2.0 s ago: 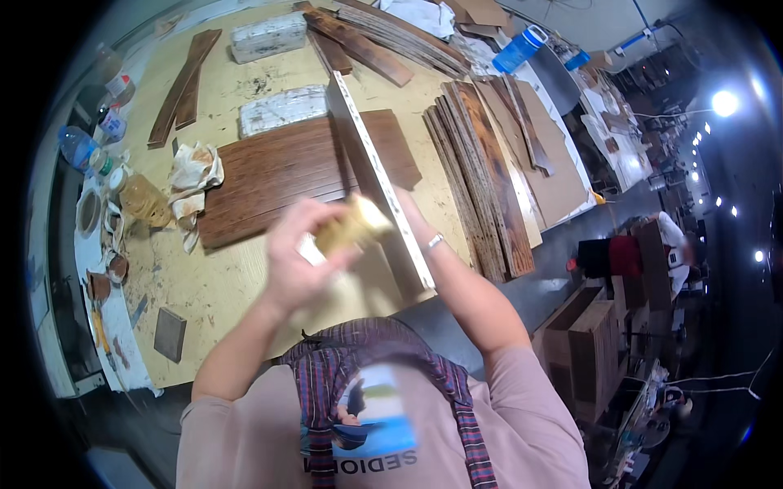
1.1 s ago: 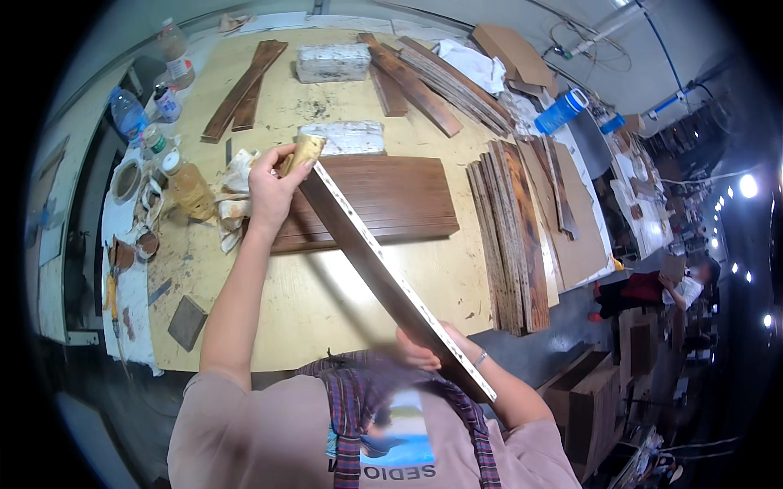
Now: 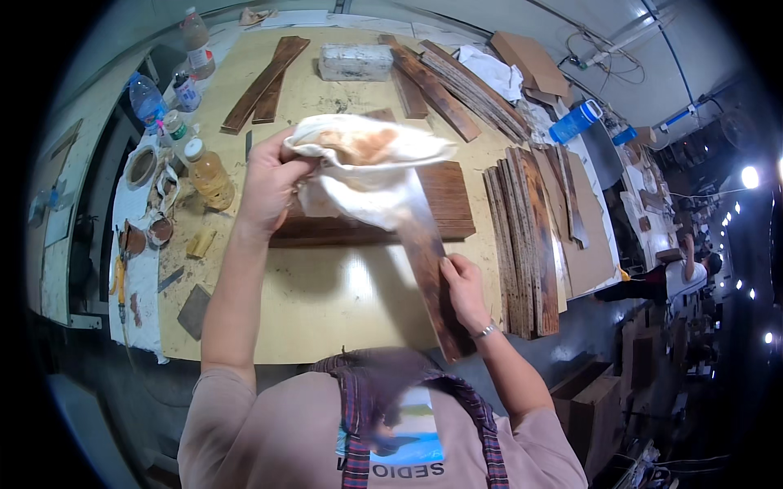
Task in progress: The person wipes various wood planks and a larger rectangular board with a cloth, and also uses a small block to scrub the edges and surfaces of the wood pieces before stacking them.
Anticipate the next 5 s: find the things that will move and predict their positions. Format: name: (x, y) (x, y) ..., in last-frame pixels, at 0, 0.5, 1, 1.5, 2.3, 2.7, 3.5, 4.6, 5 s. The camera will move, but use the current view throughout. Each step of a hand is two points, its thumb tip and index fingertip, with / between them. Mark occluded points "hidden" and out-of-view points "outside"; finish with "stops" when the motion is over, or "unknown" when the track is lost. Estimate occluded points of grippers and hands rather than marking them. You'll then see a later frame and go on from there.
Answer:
stained white cloth: (361, 161) (388, 288) (334, 173) (324, 140) (468, 304) (330, 111) (433, 216) (310, 205) (318, 227)
brown wood plank: (422, 244) (446, 195) (393, 266) (401, 246) (455, 225) (415, 220) (419, 256) (550, 208) (545, 236)
left hand: (315, 161)/(326, 130) (378, 293)/(385, 278) (317, 147)/(324, 131) (316, 140)/(326, 125) (462, 304)/(488, 278) (324, 115)/(334, 84) (416, 220)/(428, 188) (300, 202)/(300, 189) (312, 233)/(312, 218)
right hand: (443, 260)/(444, 275) (463, 217)/(455, 229) (436, 295)/(433, 297) (443, 293)/(440, 294) (463, 230)/(426, 236) (437, 247)/(397, 242) (446, 269)/(419, 291) (542, 256)/(558, 242) (463, 249)/(473, 230)

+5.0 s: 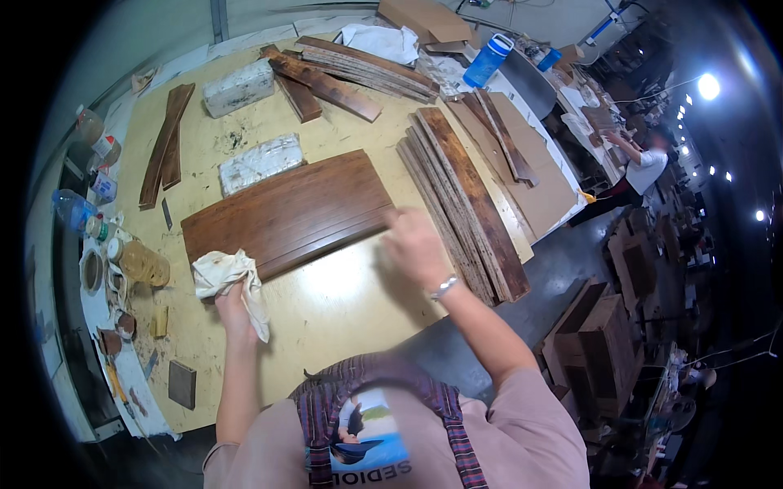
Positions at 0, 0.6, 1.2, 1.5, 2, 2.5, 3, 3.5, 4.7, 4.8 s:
small yellow sanding block: (159, 322) (159, 322) (159, 316) (201, 257) (335, 336) (341, 339) (193, 205) (224, 230) (186, 220) (175, 257)
stained white cloth: (230, 279) (146, 291) (166, 270) stops
brown wood plank: hidden (305, 278) (322, 264) (278, 242) (299, 192) (329, 183) (323, 269) (330, 270) (342, 292) (350, 290)
left hand: (242, 277)/(237, 263) (185, 277)/(176, 266) (164, 322)/(149, 315) (211, 269)/(198, 244) (332, 345)/(328, 325) (342, 351)/(336, 328) (201, 206)/(189, 199) (235, 239)/(218, 224) (192, 225)/(179, 215) (179, 264)/(164, 255)
right hand: (389, 238)/(391, 215) (349, 272)/(355, 265) (379, 299)/(392, 311) (324, 271)/(335, 287) (330, 226)/(329, 236) (349, 209)/(345, 219) (382, 308)/(384, 316) (387, 303)/(380, 310) (384, 335)/(363, 344) (388, 329)/(363, 341)

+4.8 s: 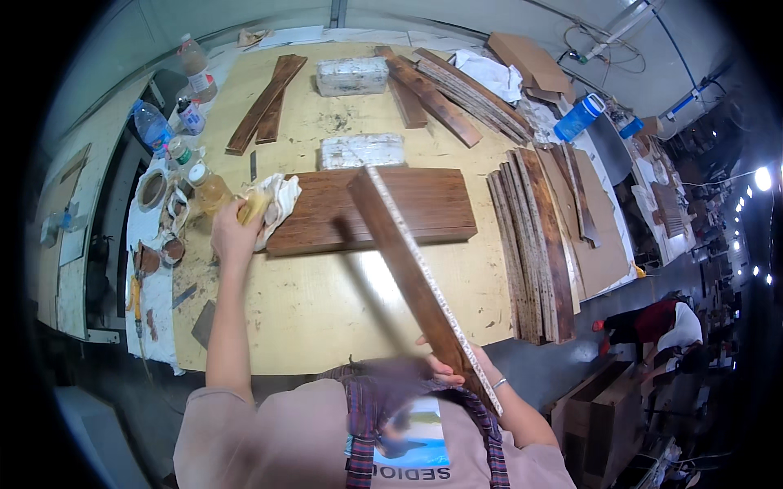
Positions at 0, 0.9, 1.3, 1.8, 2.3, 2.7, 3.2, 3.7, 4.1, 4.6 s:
small yellow sanding block: (253, 207) (238, 250) stops
stained white cloth: (276, 200) (388, 225) (353, 202) (385, 322) (324, 266) (348, 317) (287, 315) (322, 320) (326, 326) (285, 311)
brown wood plank: (422, 291) (392, 264) (393, 240) (468, 202) (435, 189) (411, 330) (428, 330) (556, 209) (554, 234) (554, 234)
left hand: (255, 215)/(242, 200) (391, 241)/(389, 197) (381, 216)/(376, 202) (399, 335)/(405, 321) (371, 276)/(365, 264) (386, 322)/(382, 304) (311, 310)/(317, 312) (349, 303)/(351, 322) (351, 311)/(349, 322) (311, 293)/(306, 276)
right hand: (445, 336)/(418, 341) (406, 289)/(380, 298) (409, 273)/(413, 255) (453, 247)/(434, 253) (467, 253)/(476, 227) (462, 313)/(459, 305) (481, 326)/(478, 312) (544, 268)/(571, 269) (513, 248)/(533, 228) (411, 249)/(414, 241)

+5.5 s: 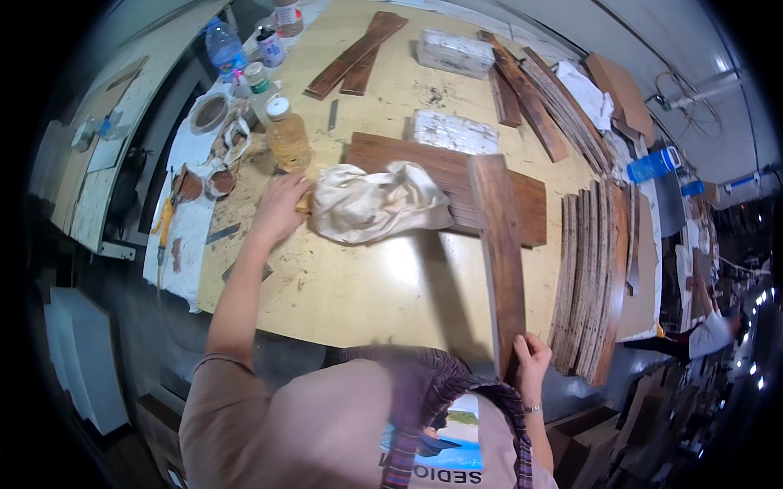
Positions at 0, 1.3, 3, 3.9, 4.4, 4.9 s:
small yellow sanding block: (303, 202) (443, 329) (410, 124) (294, 204) stops
stained white cloth: (377, 202) (377, 202) (377, 202) (387, 200) (506, 348) (514, 292)
brown wood plank: (503, 267) (533, 193) (466, 283) (495, 265) (481, 255) (499, 248)
left hand: (301, 203)/(310, 180) (430, 335)/(453, 318) (414, 138)/(410, 117) (360, 208)/(370, 192) (483, 345)/(507, 319) (475, 295)/(501, 285)
right hand: (515, 338)/(513, 343) (538, 212)/(531, 211) (472, 334)/(456, 339) (484, 312)/(464, 312) (484, 310)/(457, 314) (486, 316)/(460, 322)

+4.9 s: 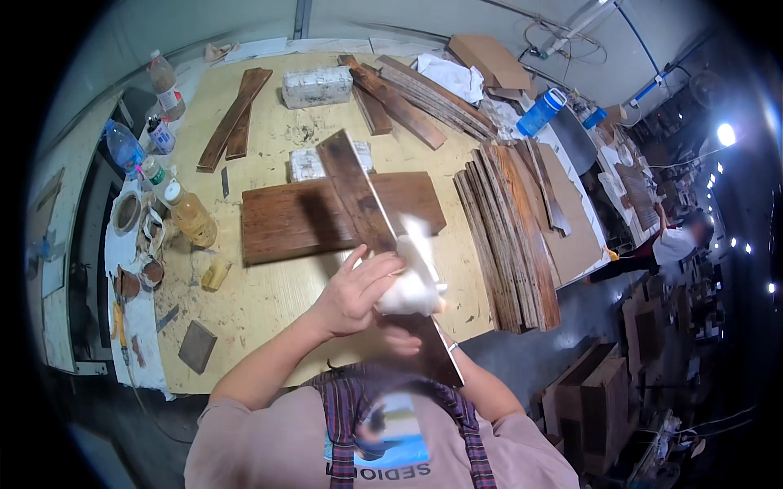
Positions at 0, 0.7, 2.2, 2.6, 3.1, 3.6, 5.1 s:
stained white cloth: (411, 276) (380, 255) (318, 288) (332, 298) (416, 196) (497, 143) (436, 232)
brown wood plank: (385, 244) (404, 229) (524, 216) (531, 232) (521, 220) (514, 223) (522, 227)
left hand: (379, 293)/(396, 275) (384, 259)/(392, 255) (311, 302)/(312, 298) (326, 316)/(325, 308) (398, 229)/(404, 191) (477, 138)/(488, 137) (449, 221)/(446, 201)
right hand: (402, 308)/(378, 323) (399, 285)/(373, 304) (517, 241)/(543, 224) (408, 238)/(417, 214) (521, 281)/(541, 268) (512, 284)/(533, 273) (535, 254)/(530, 248)

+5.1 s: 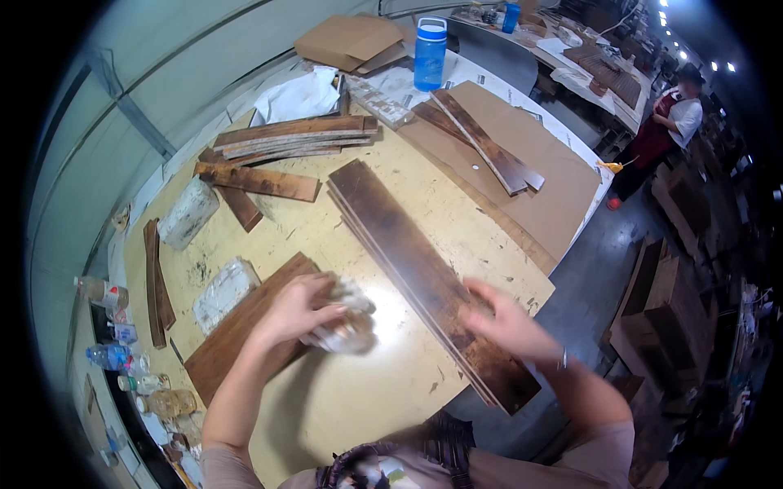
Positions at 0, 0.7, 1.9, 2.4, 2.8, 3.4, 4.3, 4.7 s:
small yellow sanding block: (209, 428) (209, 428) (209, 428) (209, 428) (209, 428) (250, 438) (256, 442) (255, 443)
stained white cloth: (343, 318) (347, 346) stops
brown wood plank: (426, 279) (429, 279) (318, 457) (324, 453) (316, 452) (321, 456) (326, 455) (327, 457)
left hand: (338, 310)/(333, 278) (387, 255)/(388, 252) (279, 461)/(282, 452) (204, 460)/(201, 456) (212, 436)/(204, 430) (259, 445)/(247, 430) (261, 446)/(259, 436) (258, 448)/(258, 439)
right hand: (457, 316)/(464, 285) (357, 214)/(383, 201) (341, 477)/(324, 440) (345, 469)/(320, 433) (334, 470)/(314, 434) stops

